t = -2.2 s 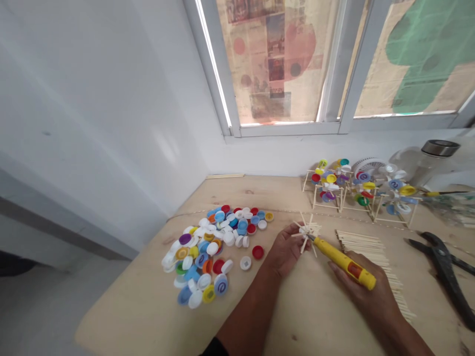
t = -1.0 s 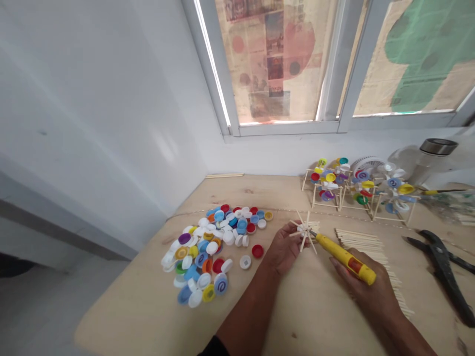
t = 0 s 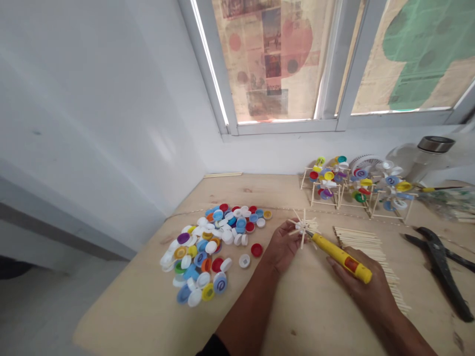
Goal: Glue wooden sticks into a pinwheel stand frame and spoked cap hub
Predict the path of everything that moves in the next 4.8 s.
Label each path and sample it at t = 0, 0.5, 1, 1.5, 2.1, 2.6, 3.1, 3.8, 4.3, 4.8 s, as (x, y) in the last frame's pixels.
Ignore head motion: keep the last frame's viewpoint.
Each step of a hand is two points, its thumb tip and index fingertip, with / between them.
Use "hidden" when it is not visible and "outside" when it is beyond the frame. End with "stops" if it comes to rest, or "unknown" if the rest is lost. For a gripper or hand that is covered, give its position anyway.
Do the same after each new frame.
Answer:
yellow hot glue gun: (341, 257) (343, 255) (342, 257) (344, 259) (461, 256) (462, 266) (463, 272) (451, 272) stops
black cutting pliers: (439, 261) (439, 261) (439, 261) (439, 261) (439, 261) (439, 261) (439, 261) (436, 266) (421, 260) (417, 257)
right hand: (332, 263)/(342, 269) (333, 261)/(341, 263) (332, 263)/(341, 269) (333, 263)/(342, 268) (455, 262)/(459, 257) outside/(468, 271) outside/(474, 266) (434, 301)/(448, 310) (429, 290)/(433, 291) (351, 251)/(341, 249)

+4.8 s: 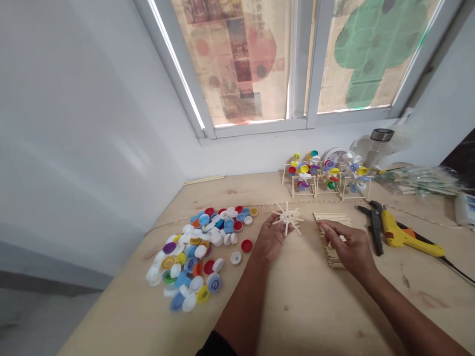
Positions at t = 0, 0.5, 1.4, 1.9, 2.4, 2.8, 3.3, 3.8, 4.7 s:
spoked hub of wooden sticks on a white cap: (286, 218) (280, 214) (275, 213) (299, 232) (266, 275) (202, 319) outside (143, 336) (275, 220)
white bottle cap: hidden hidden hidden hidden hidden hidden hidden (145, 251) (285, 214)
left hand: (285, 223)/(281, 216) (278, 219)/(276, 213) (271, 221)/(270, 208) (290, 237)/(289, 223) (255, 289)/(260, 259) (183, 331)/(207, 304) outside (129, 349)/(142, 324) (271, 222)/(269, 217)
right hand: (324, 228)/(317, 229) (310, 222)/(305, 219) (278, 251)/(276, 248) (242, 268)/(231, 261) (226, 272)/(218, 277) (206, 260)/(198, 256) (139, 279)/(142, 281) (150, 255)/(143, 251) (288, 225)/(283, 208)

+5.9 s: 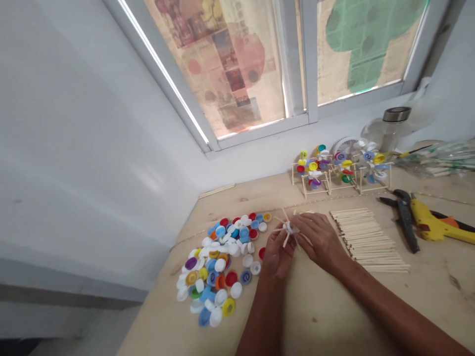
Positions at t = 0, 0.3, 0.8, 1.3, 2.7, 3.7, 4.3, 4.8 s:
white bottle cap: (292, 228) (292, 228) (292, 231) (291, 233) (289, 233) (290, 233) (292, 229) (281, 227)
left hand: (286, 231)/(286, 225) (286, 233)/(285, 225) (284, 233)/(282, 224) (287, 235)/(283, 227) (284, 233)/(282, 228) (284, 231)/(283, 226) (268, 226)/(285, 222) (281, 231)/(279, 223)

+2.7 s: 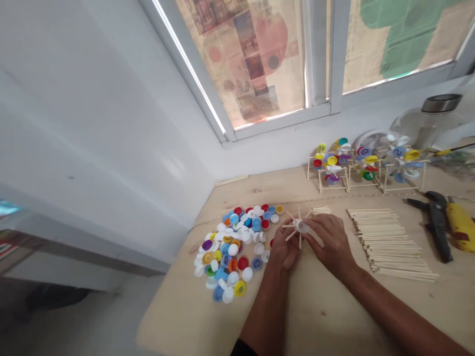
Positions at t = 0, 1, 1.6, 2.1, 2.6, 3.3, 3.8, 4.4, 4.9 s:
white bottle cap: (301, 226) (303, 227) (305, 223) (294, 220) (295, 222) (295, 223) (296, 222) (307, 227) (306, 228)
left hand: (297, 226)/(294, 221) (297, 224)/(295, 219) (280, 218)/(297, 216) (293, 224)/(292, 217) (290, 225)/(294, 220) (292, 223)/(293, 219) (292, 223)/(292, 217) (308, 231)/(305, 220) (306, 229)/(305, 219)
right hand: (306, 233)/(301, 223) (306, 232)/(304, 223) (310, 230)/(306, 220) (311, 231)/(311, 214) (308, 235)/(303, 222) (307, 229)/(306, 233) (330, 215)/(321, 216) (319, 221)/(316, 222) (318, 220)/(316, 223)

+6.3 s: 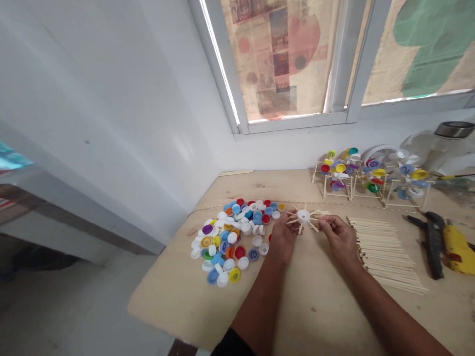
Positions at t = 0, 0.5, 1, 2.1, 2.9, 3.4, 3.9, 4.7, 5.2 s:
spoked hub of wooden sticks on a white cap: (304, 218) (307, 216) (304, 219) (304, 222) (304, 221) (304, 221) (306, 216) (307, 199) (311, 199)
white bottle cap: (304, 216) (309, 211) (305, 215) (305, 221) (304, 220) (305, 220) (307, 215) (307, 198) (311, 198)
left hand: (287, 214)/(293, 213) (299, 220)/(286, 206) (304, 225)/(296, 214) (305, 226)/(301, 226) (306, 225)/(302, 227) (307, 226)/(302, 226) (304, 216)/(307, 216) (305, 199)/(306, 199) (310, 198)/(310, 198)
right hand: (320, 221)/(320, 222) (323, 218)/(324, 222) (319, 220)/(320, 227) (320, 220)/(320, 226) (326, 223)/(318, 232) (304, 263)/(307, 276) (307, 267)/(314, 282) stops

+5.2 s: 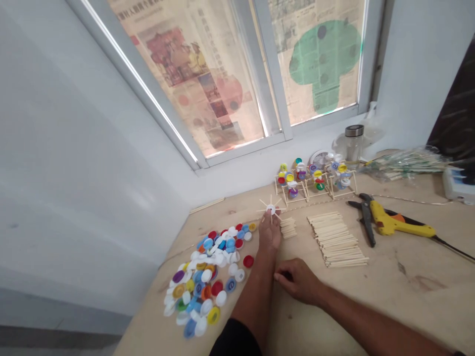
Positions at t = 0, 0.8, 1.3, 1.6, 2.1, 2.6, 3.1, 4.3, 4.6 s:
spoked hub of wooden sticks on a white cap: (271, 211) (264, 228) (253, 225) (252, 220) (267, 234) stops
white bottle cap: (271, 210) (264, 227) (253, 224) (252, 219) (268, 231) stops
left hand: (270, 210)/(271, 210) (263, 230)/(264, 229) (252, 225)/(253, 225) (252, 220)/(252, 222) (268, 234)/(266, 234) (272, 238)/(271, 238) (274, 240)/(272, 239) (276, 240)/(271, 235) (276, 239)/(271, 234)
right hand: (277, 278)/(283, 286) (278, 277)/(284, 286) (278, 276)/(284, 286) (279, 274)/(284, 283) (280, 270)/(286, 281) (278, 268)/(289, 280) (279, 268)/(288, 281) (278, 277)/(284, 286) (277, 275)/(284, 284)

